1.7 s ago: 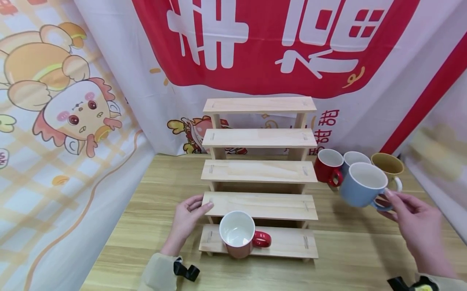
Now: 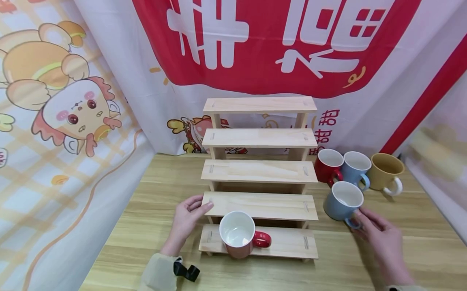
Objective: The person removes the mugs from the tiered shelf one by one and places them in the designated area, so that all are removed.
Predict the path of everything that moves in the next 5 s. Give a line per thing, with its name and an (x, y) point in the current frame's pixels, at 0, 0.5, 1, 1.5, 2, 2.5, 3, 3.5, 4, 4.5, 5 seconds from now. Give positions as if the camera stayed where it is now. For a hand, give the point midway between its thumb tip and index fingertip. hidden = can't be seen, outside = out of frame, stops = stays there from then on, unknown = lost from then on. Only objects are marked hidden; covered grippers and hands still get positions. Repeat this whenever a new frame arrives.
right hand: (351, 208) (362, 201) (361, 179) (311, 186) (278, 217) (263, 231) (255, 235) (254, 233) (260, 233) stops

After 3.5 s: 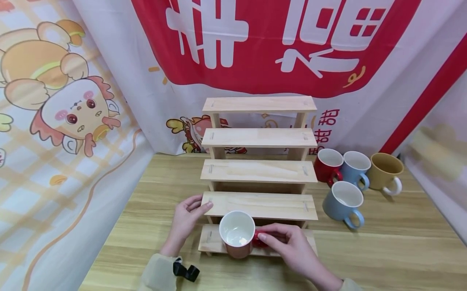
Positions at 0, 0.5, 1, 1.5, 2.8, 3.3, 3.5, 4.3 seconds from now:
red mug with white interior: (238, 234) (242, 237) (239, 235) (241, 237) (330, 177) (388, 162) (395, 168) (382, 199)
right hand: (254, 233) (259, 233) (257, 234) (260, 236) (356, 191) (411, 178) (416, 181) (398, 209)

